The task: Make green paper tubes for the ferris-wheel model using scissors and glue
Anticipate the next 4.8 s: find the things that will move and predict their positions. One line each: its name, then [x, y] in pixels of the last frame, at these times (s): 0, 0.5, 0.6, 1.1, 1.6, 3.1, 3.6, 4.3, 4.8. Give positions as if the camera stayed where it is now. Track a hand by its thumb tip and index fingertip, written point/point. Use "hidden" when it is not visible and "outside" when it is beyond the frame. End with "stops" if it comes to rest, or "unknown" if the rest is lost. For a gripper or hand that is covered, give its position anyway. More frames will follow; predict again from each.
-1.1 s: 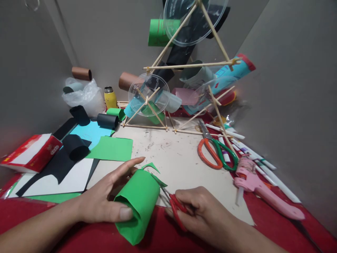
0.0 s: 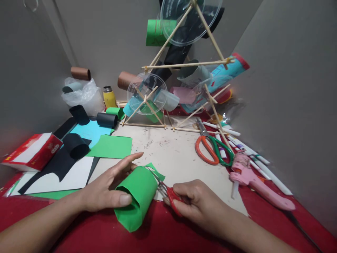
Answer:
green paper tube: [135, 197] [126, 157] [125, 152] [119, 147] [134, 156] [139, 159] [143, 155] [155, 162] [166, 178]
small red scissors: [167, 192] [176, 175] [177, 174] [177, 193] outside [213, 169] [197, 165] [203, 169] [204, 164]
curled green paper strip: [155, 171] [160, 173] [161, 173] [154, 183] outside hidden hidden hidden hidden
left hand: [131, 200]/[143, 154] [115, 145]/[130, 145] [113, 142]/[129, 143] [108, 140]/[125, 144] [129, 144]/[133, 146] [136, 160]/[139, 148] [149, 154]/[134, 162] [158, 172]/[146, 178] [170, 188]/[155, 192]
right hand: [171, 200]/[186, 209] [167, 181]/[188, 192] [168, 178]/[188, 190] [165, 203]/[175, 206] outside [201, 175]/[199, 181] [186, 174]/[197, 181] [193, 173]/[198, 179] [192, 169]/[192, 177]

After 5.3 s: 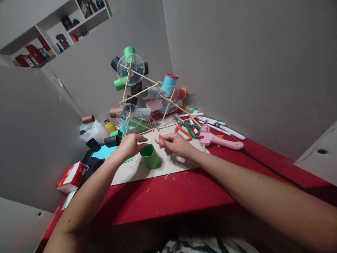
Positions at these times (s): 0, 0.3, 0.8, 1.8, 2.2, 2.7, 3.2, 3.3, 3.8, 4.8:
green paper tube: [150, 157] [150, 156] [139, 140] [145, 143] [148, 145] [150, 143] [131, 148] [130, 152] [120, 151] [137, 155]
small red scissors: [161, 138] [162, 137] [165, 131] [164, 131] [162, 136] [165, 135] [146, 140] [144, 143] [144, 147] [151, 144]
left hand: [147, 144]/[148, 143] [150, 145]/[148, 148] [134, 136]/[133, 140] [138, 146]/[137, 147] [139, 147]/[138, 149] [134, 153]/[134, 145] [135, 157]/[125, 137] [138, 160]/[131, 143] [127, 155]/[127, 150] [144, 166]/[137, 151]
right hand: [152, 141]/[162, 149] [153, 140]/[162, 148] [157, 133]/[159, 142] [157, 134]/[156, 132] [155, 138]/[156, 137] [157, 135]/[160, 137] [141, 141]/[141, 144] [139, 145]/[139, 148] [141, 146]/[141, 152] [145, 144]/[147, 152]

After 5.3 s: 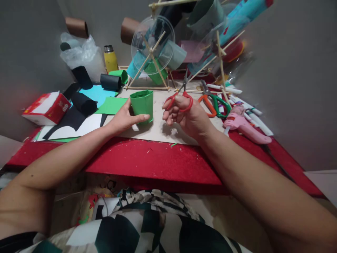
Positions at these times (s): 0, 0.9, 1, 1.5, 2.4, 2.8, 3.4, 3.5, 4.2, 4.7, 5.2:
green paper tube: [142, 105] [139, 107] [137, 105] [137, 106] [142, 110] [150, 115] [146, 114] [144, 120] [146, 131] [145, 134] [138, 123]
small red scissors: [181, 96] [179, 97] [179, 95] [173, 103] [195, 112] [165, 124] [167, 128] [164, 132] [158, 142] [159, 138] [209, 103]
left hand: [151, 117]/[143, 101] [148, 118]/[142, 104] [147, 115]/[141, 104] [146, 114]/[142, 104] [143, 122]/[137, 93] [143, 127]/[144, 95] [132, 92]/[142, 98] [135, 97]/[146, 107] [141, 108]/[148, 118] [141, 116]/[149, 127] [136, 111]/[144, 118]
right hand: [174, 95]/[165, 109] [173, 94]/[163, 108] [172, 95]/[163, 109] [168, 101]/[162, 114] [173, 124]/[168, 97] [155, 144]/[150, 104] [156, 137]/[153, 111] [155, 139]/[150, 117] [153, 144]/[148, 132] [153, 141]/[148, 129] [172, 121]/[172, 82]

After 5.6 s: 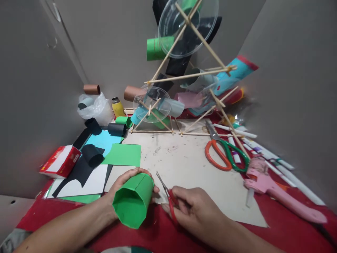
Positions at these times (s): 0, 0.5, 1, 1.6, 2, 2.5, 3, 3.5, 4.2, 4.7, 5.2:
green paper tube: [134, 200] [128, 194] [134, 186] [144, 196] [152, 200] [152, 210] [138, 201] [131, 203] [131, 207] stops
small red scissors: [169, 196] [163, 201] [169, 224] [171, 234] [165, 235] [169, 235] [166, 214] [165, 200] stops
left hand: [140, 170]/[147, 176] [138, 168]/[142, 172] [138, 162]/[147, 170] [144, 169]/[153, 176] [146, 170]/[156, 177] [151, 179]/[157, 185] [143, 174]/[149, 179] [138, 173]/[145, 177] [138, 175]/[145, 180] stops
right hand: [165, 205]/[183, 214] [169, 215]/[174, 216] [165, 235]/[181, 235] [167, 247]/[154, 222] outside/[168, 238] outside/[174, 242] unknown

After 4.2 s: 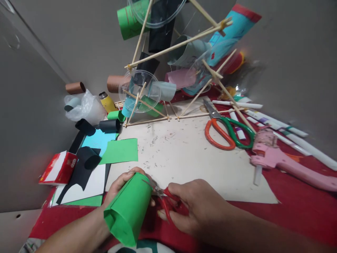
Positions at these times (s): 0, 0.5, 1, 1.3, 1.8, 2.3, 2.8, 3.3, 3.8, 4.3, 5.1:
right hand: [165, 211]/[175, 210] [163, 209]/[176, 213] [166, 208]/[177, 212] [165, 208]/[178, 211] [165, 209]/[175, 211] [167, 208]/[178, 213] [166, 205]/[178, 213] [169, 203]/[183, 211] [172, 205]/[186, 211] [172, 202]/[192, 208] [177, 206]/[188, 211]

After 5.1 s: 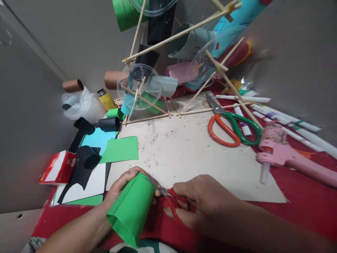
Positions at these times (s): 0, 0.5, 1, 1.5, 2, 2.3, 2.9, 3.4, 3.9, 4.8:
green paper tube: [131, 209] [130, 208] [132, 210] [132, 212] [132, 212] [132, 214] [123, 209] [125, 215] [131, 227] [129, 222]
small red scissors: [169, 196] [169, 195] [170, 194] [171, 195] [173, 196] [172, 197] [178, 179] [173, 181] [170, 202] [170, 202]
left hand: [135, 174]/[144, 179] [135, 173]/[144, 178] [139, 175]/[147, 182] [140, 175]/[149, 184] [140, 175]/[148, 183] [141, 176]/[149, 187] [135, 174]/[144, 184] [135, 178]/[152, 171] [143, 188]/[155, 194] [140, 182]/[153, 189]
right hand: [180, 206]/[191, 211] [179, 204]/[192, 211] [182, 205]/[193, 212] [182, 207]/[194, 213] [187, 207]/[198, 212] [186, 210]/[197, 216] [186, 187]/[198, 194] [182, 190]/[188, 194] [171, 223]/[178, 210] [172, 215]/[172, 198]

